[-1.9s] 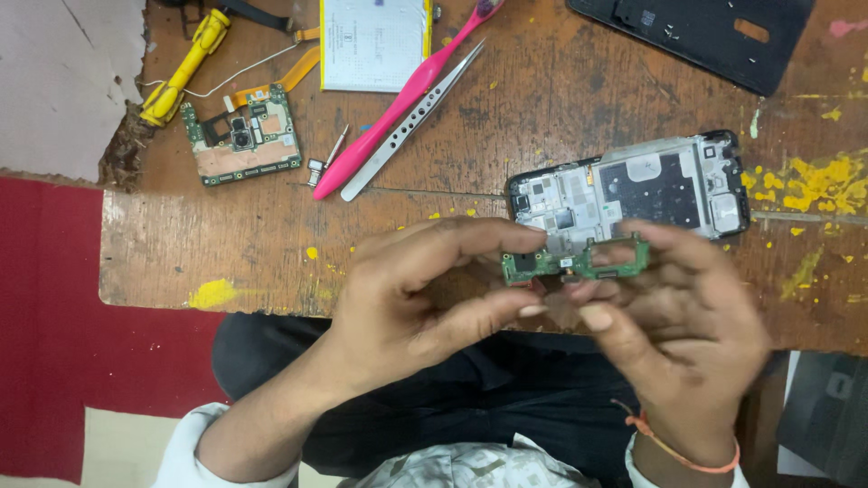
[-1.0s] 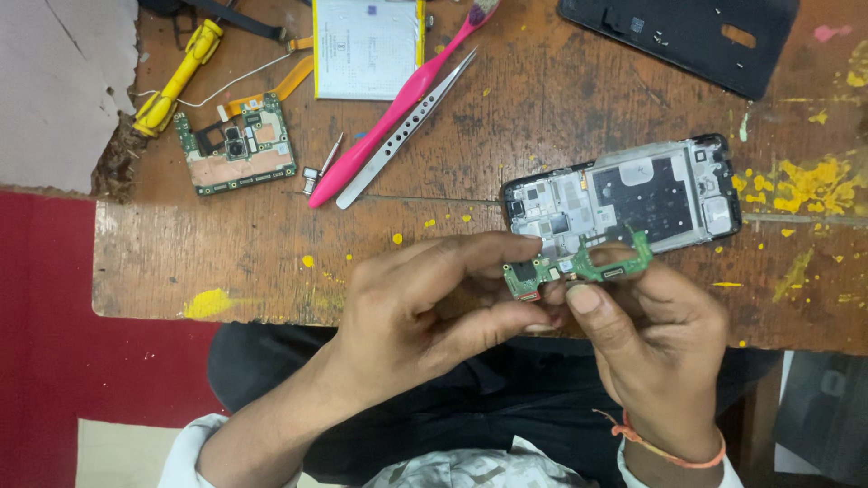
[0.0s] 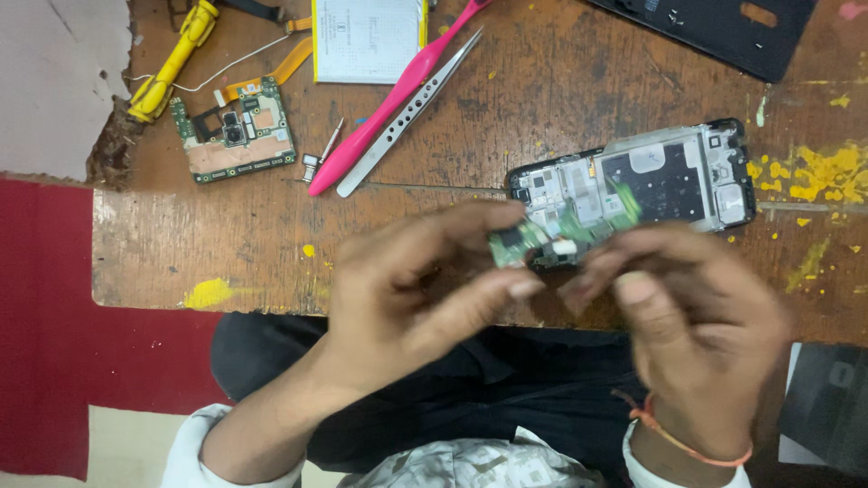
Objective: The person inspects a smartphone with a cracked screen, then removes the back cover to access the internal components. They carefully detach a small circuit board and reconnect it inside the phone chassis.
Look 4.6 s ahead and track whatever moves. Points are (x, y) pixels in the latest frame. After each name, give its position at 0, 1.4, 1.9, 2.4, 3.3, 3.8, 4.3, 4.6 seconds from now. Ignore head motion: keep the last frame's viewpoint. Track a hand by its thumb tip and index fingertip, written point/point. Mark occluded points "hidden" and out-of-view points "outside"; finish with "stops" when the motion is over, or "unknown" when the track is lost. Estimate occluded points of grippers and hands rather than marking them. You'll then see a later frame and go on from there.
small narrow green circuit board: (564, 237) (564, 278) (590, 266) (583, 258) (757, 263) (602, 287) (517, 259) (467, 241)
left hand: (510, 283)/(509, 212) (549, 332)/(537, 323) (565, 323)/(515, 246) (556, 321)/(505, 194) (457, 248)/(447, 227) (577, 364)/(538, 235) (542, 320)/(473, 184) (482, 322)/(429, 163)
right hand: (635, 276)/(625, 249) (575, 349)/(594, 315) (619, 307)/(622, 293) (615, 285)/(615, 276) (738, 306)/(719, 308) (623, 306)/(629, 305) (564, 279)/(593, 237) (524, 287)/(544, 227)

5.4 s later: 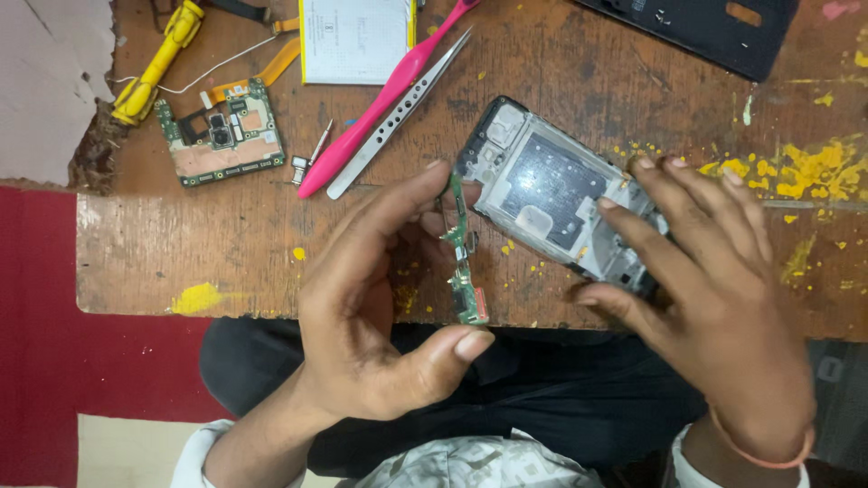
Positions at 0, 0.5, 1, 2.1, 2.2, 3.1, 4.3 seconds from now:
small narrow green circuit board: (462, 253) (536, 237) (550, 216) (537, 220) stops
open smartphone chassis: (570, 201) (616, 191) (631, 185) (632, 185) (630, 186) (626, 185) (622, 185)
left hand: (477, 336)/(429, 169) (532, 301)/(521, 183) (543, 281)/(528, 169) (545, 278)/(520, 183) (545, 278)/(519, 178) (540, 280)/(518, 181) (522, 288)/(536, 245)
right hand: (582, 309)/(611, 213) (687, 236)/(645, 204) (702, 221)/(649, 192) (555, 304)/(558, 225) (554, 303)/(558, 225) (546, 296)/(549, 219) (551, 288)/(570, 245)

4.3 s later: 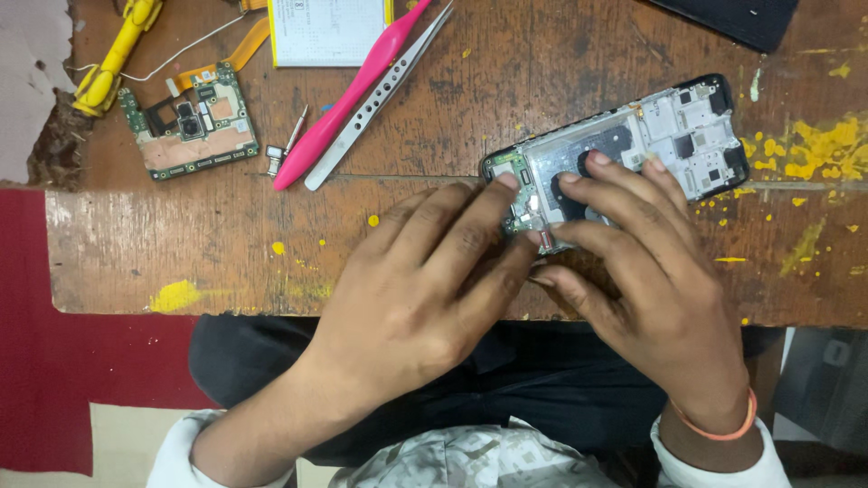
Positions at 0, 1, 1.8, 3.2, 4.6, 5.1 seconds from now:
small narrow green circuit board: (522, 205) (521, 204) (517, 204) (527, 228) (526, 224) (522, 221)
left hand: (506, 280)/(521, 234) (510, 282)/(517, 228) (517, 295)/(526, 236) (465, 245)/(496, 178) (513, 276)/(530, 207) (502, 271)/(534, 205)
right hand: (542, 278)/(562, 233) (548, 296)/(555, 263) (546, 285)/(563, 250) (553, 306)/(578, 267) (553, 309)/(551, 269) (551, 310)/(554, 271)

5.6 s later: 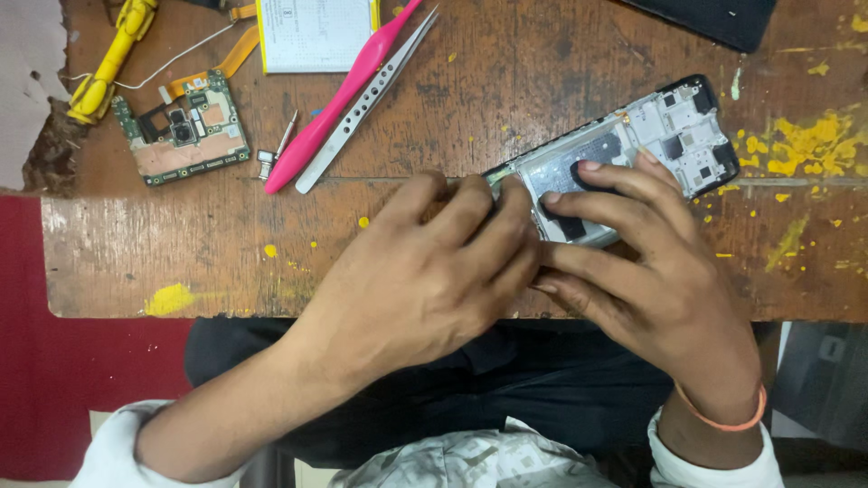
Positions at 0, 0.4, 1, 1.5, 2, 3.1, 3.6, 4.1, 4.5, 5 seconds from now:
small narrow green circuit board: (505, 183) (519, 217) (519, 214) (519, 216) (523, 217) (520, 216) stops
left hand: (513, 274)/(520, 220) (508, 301)/(515, 249) (508, 296)/(519, 254) (504, 305)/(517, 258) (511, 318)/(533, 261) (521, 293)/(530, 256) (526, 303)/(526, 256) (510, 314)/(518, 261) (519, 307)/(524, 267) (534, 303)/(521, 264)
right hand: (544, 296)/(547, 256) (543, 294)/(557, 243) (551, 279)/(563, 250) (552, 284)/(555, 255) stops

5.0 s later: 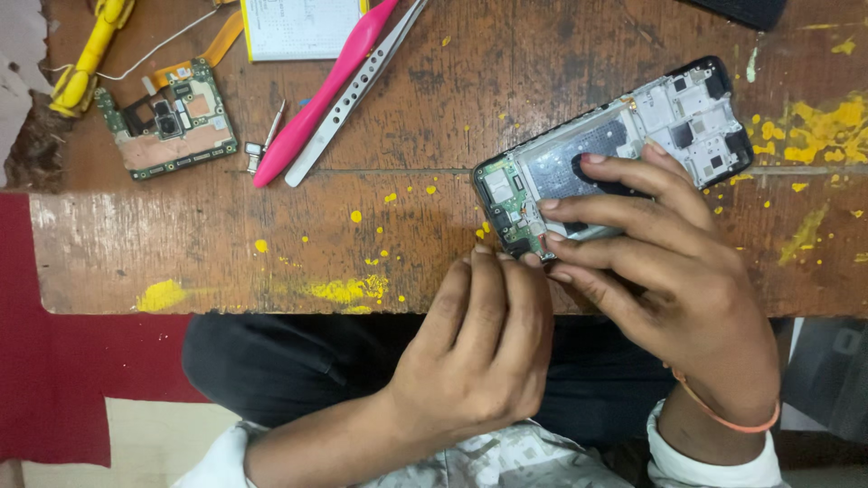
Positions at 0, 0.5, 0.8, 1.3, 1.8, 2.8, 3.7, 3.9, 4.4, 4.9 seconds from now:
open smartphone chassis: (612, 160) (613, 160) (610, 157) (612, 162) (612, 161) (598, 169) (606, 164) (607, 167) (611, 165) (611, 200)
left hand: (532, 295)/(519, 254) (515, 290)/(523, 249) (521, 293)/(515, 245) (521, 308)/(523, 260) (519, 301)/(533, 251) (511, 305)/(518, 271) (518, 290)/(528, 253) (526, 287)/(531, 249) (527, 307)/(527, 254) (495, 304)/(495, 265)
right hand: (557, 279)/(556, 253) (558, 279)/(561, 252) (558, 277)/(561, 257) (558, 276)/(555, 238) (555, 280)/(552, 248) (550, 278)/(553, 258) (553, 279)/(564, 242) (552, 283)/(552, 244) (554, 281)/(556, 248) (537, 281)/(547, 253)

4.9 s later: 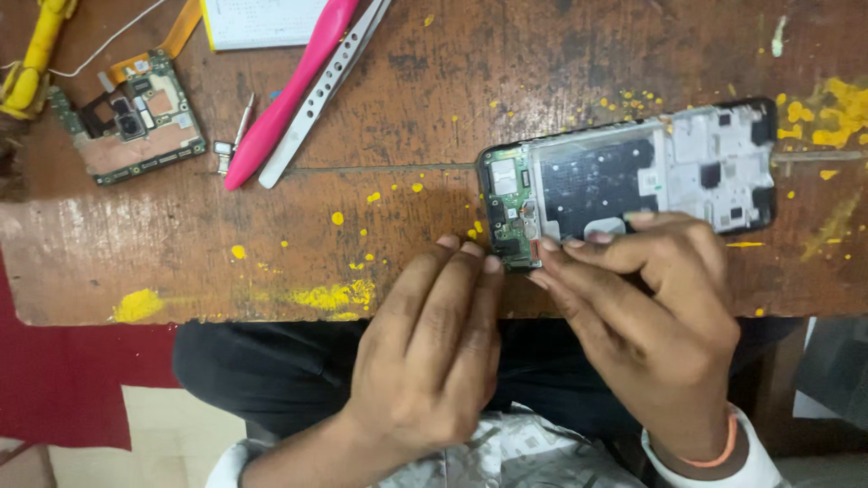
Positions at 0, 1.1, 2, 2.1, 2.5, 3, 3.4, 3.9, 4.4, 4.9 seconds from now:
small narrow green circuit board: (511, 207) (502, 211) (526, 222) (530, 224) (527, 225) (520, 224) stops
open smartphone chassis: (627, 184) (602, 238) (587, 287) (590, 289) (590, 292) (585, 288) (587, 288) (583, 287) (584, 291) (585, 294)
left hand: (491, 304)/(490, 262) (482, 294)/(475, 262) (498, 287)/(476, 247) (496, 291)/(475, 235) (486, 309)/(477, 262) (488, 285)/(464, 254) (481, 275)/(468, 253) (489, 322)/(466, 261) (519, 318)/(477, 269) (445, 326)/(470, 255)
right hand: (540, 274)/(551, 245) (560, 305)/(612, 183) (564, 310)/(616, 188) (576, 280)/(620, 171) (553, 289)/(608, 189) (549, 289)/(616, 200) (547, 286)/(614, 196) (546, 286)/(612, 192) (549, 285)/(607, 193) (546, 294)/(605, 196)

